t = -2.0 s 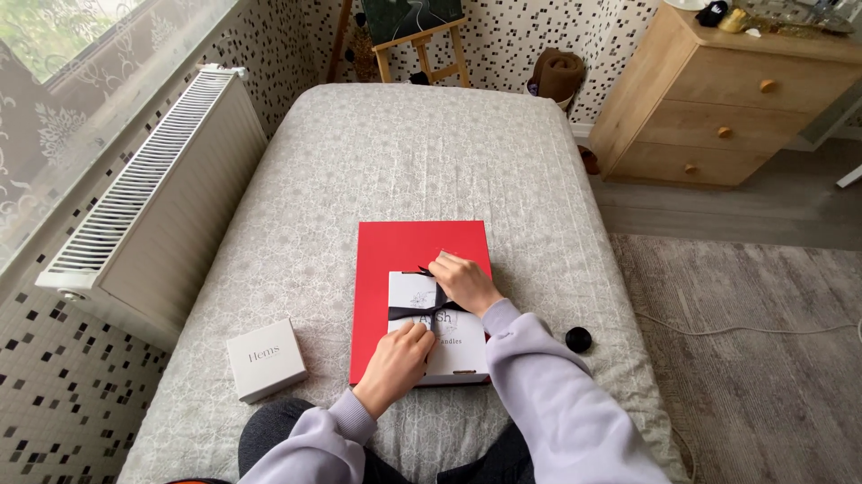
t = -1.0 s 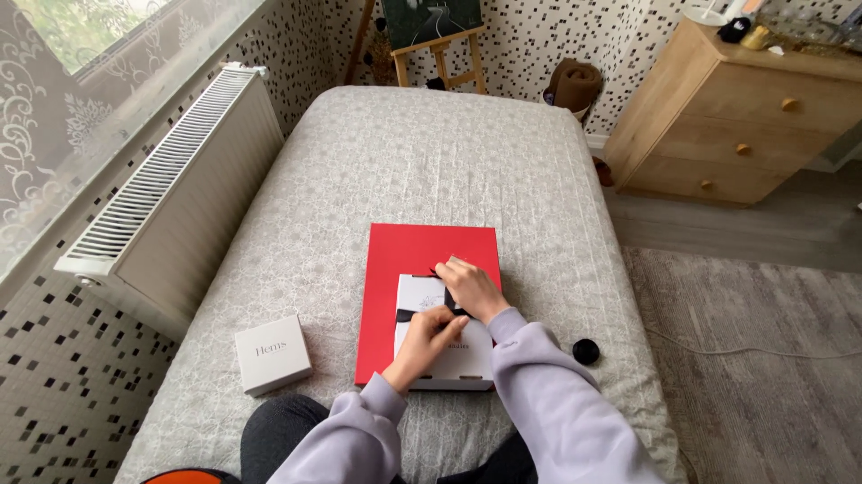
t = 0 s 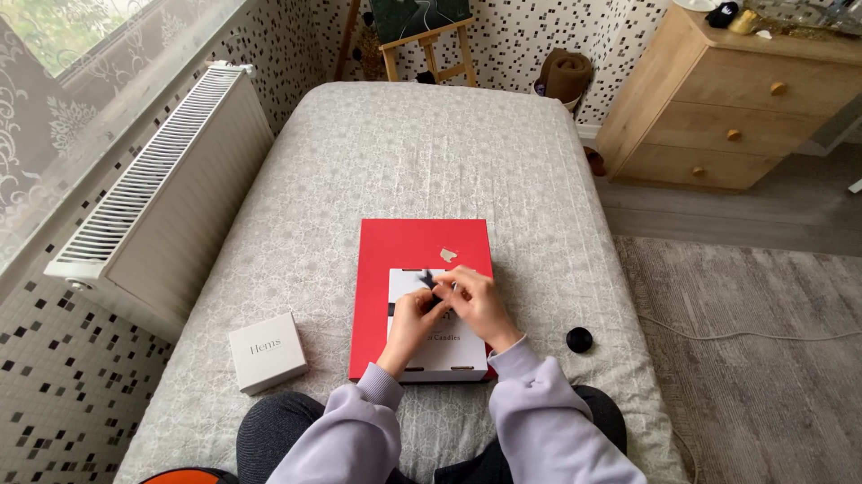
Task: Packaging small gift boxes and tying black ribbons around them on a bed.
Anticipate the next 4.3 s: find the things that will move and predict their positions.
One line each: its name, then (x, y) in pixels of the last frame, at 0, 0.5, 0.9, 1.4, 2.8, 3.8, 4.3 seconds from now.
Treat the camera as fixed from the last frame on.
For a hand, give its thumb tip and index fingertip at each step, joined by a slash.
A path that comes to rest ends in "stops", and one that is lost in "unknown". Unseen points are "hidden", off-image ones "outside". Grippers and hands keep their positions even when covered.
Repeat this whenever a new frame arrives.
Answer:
long black ribbon: (434, 285) (433, 295) (431, 304) (432, 297) (439, 301) (440, 307) (440, 308)
left hand: (447, 305)/(441, 309) (447, 303)/(441, 305) (438, 304)/(431, 301) (436, 297)/(428, 287) (438, 311)/(430, 296) (433, 320)/(435, 296) (430, 316)/(433, 299)
right hand: (438, 282)/(435, 283) (445, 289)/(432, 288) (451, 299)/(433, 299) (445, 304)/(437, 302) (445, 301)/(439, 301) (445, 301)/(441, 305) (444, 302)/(444, 307)

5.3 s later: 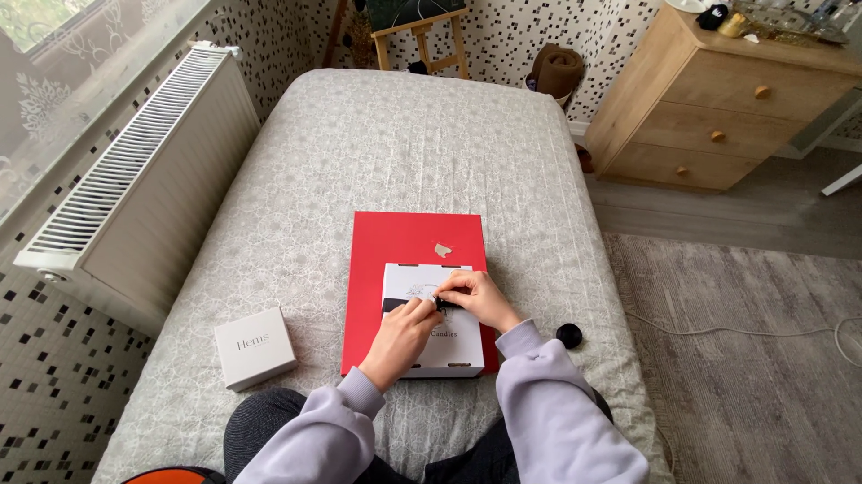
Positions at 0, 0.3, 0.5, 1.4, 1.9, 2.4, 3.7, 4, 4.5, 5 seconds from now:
left hand: (432, 318)/(436, 325) (433, 331)/(435, 337) (432, 332)/(434, 337) (438, 313)/(441, 314) (436, 329)/(446, 317) (442, 326)/(435, 314) (394, 321)/(379, 293) (414, 388)/(380, 295) (419, 377)/(382, 295) (423, 381)/(382, 296)
right hand: (438, 296)/(434, 295) (439, 289)/(435, 286) (440, 286)/(434, 282) (464, 305)/(457, 297) (451, 283)/(434, 277) (440, 282)/(438, 281) (469, 307)/(481, 284) (467, 374)/(482, 300) (451, 378)/(480, 300) (449, 382)/(480, 301)

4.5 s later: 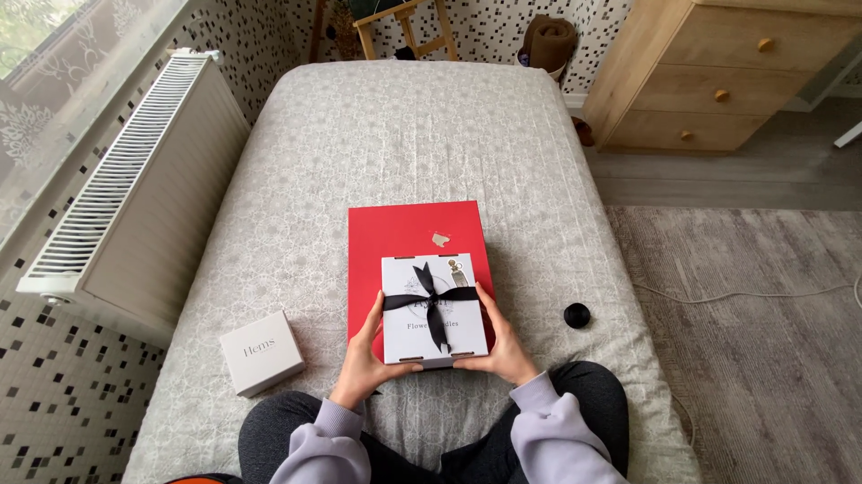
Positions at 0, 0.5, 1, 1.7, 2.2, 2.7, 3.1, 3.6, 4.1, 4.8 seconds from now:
white Aysh Flower Candles box: (432, 309) (433, 310) (431, 310) (460, 310) (449, 310) (441, 310) stops
long black ribbon: (434, 298) (436, 301) (432, 300) (462, 299) (451, 299) (442, 300) (442, 300) (443, 303) (441, 295) (435, 296)
left hand: (421, 367)/(379, 289) (426, 371)/(379, 290) (423, 367)/(375, 305) (516, 433)/(459, 365) (460, 385)/(418, 350) (409, 353)/(386, 321) (434, 303)/(432, 306) (432, 299)/(434, 303) (439, 301)/(431, 304) (427, 307)/(428, 307)
right hand: (454, 366)/(477, 286) (452, 370)/(478, 287) (447, 366)/(477, 299) (514, 290)/(506, 284) (507, 316)/(500, 313) (486, 360)/(490, 334) (451, 300)/(447, 296) (441, 300)/(448, 300) (443, 291)/(445, 294) (436, 295)/(444, 299)

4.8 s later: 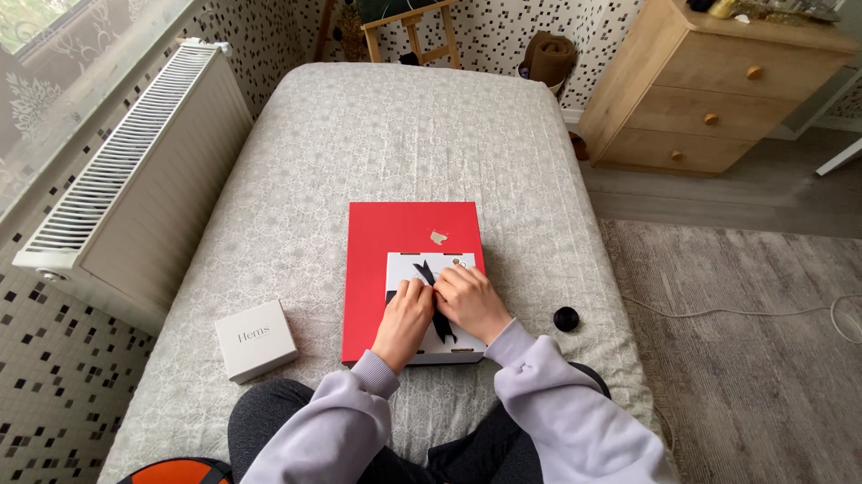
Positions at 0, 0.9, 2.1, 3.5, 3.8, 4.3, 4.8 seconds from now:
long black ribbon: (434, 293) (442, 294) (441, 296) (435, 297) (428, 300) (373, 309) (364, 316)
left hand: (425, 303)/(426, 304) (435, 300)/(434, 300) (428, 299)/(430, 297) (426, 307)/(427, 288) (409, 300)/(407, 292) (346, 303)/(315, 296) (397, 348)/(385, 328)
right hand: (435, 292)/(443, 296) (442, 289)/(443, 292) (444, 289)/(445, 292) (441, 288)/(442, 289) (449, 303)/(446, 294) (504, 298)/(527, 292) (476, 355)/(472, 338)

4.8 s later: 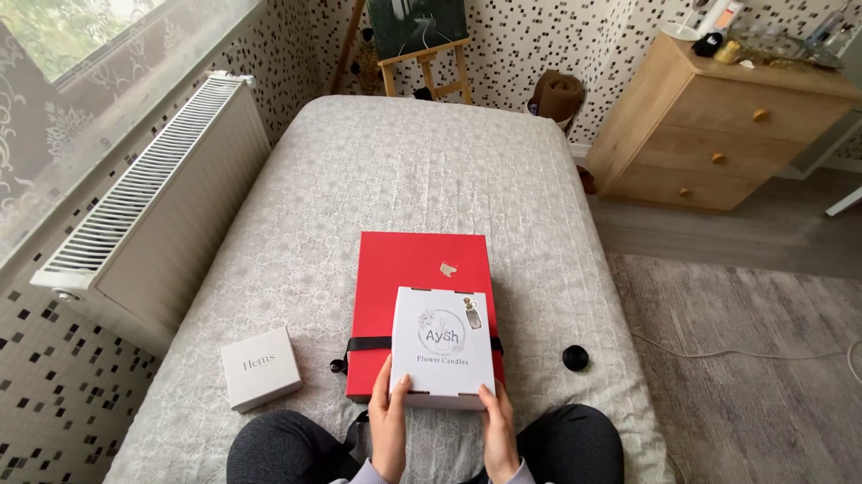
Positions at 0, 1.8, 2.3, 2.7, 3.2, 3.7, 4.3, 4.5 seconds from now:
white Aysh Flower Candles box: (442, 346) (305, 263) (308, 273) stops
small light grey Hems box: (261, 367) (261, 367) (261, 367) (324, 329) (382, 294) (422, 320) stops
long black ribbon: (372, 343) hidden (427, 346) (420, 341) (418, 387) (453, 398) (425, 317) (419, 274)
left hand: (403, 378)/(392, 356) (292, 274)/(268, 273) unknown

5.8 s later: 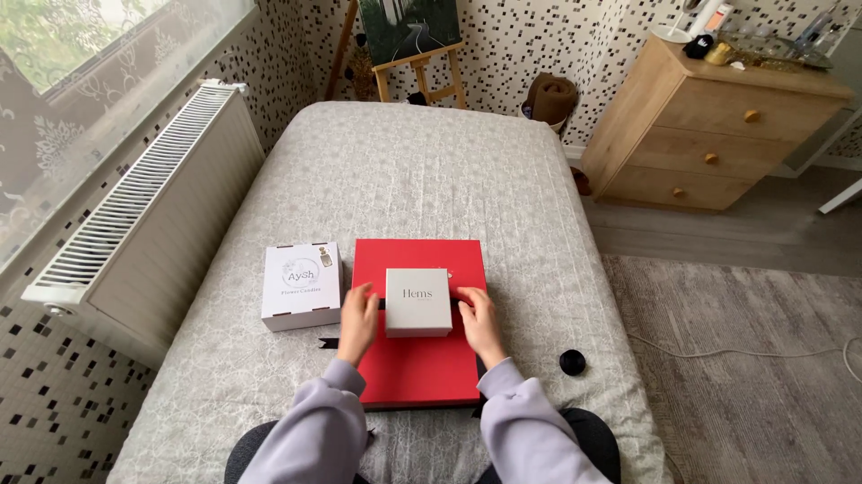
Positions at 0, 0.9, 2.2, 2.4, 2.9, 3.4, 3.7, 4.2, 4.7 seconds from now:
small light grey Hems box: (418, 300) (417, 298) (430, 358) stops
long black ribbon: (381, 304) (482, 377) (503, 382) (413, 345) (431, 355) (439, 344) (445, 337) (445, 332) (439, 334)
left hand: (377, 296)/(373, 285) (393, 285)/(373, 302) (407, 337)/(393, 350) (424, 332)/(428, 337) (437, 338)/(443, 327) (440, 331)/(444, 336) (439, 330)/(440, 332) (439, 330)/(433, 324) (433, 326)/(438, 323)
right hand: (459, 302)/(457, 288) (443, 291)/(454, 304) (459, 341)/(466, 347) (442, 344)/(448, 350) (401, 330)/(390, 331) (442, 325)/(449, 329) (446, 316)/(452, 324) (463, 311)/(452, 307) (472, 315)/(468, 314)

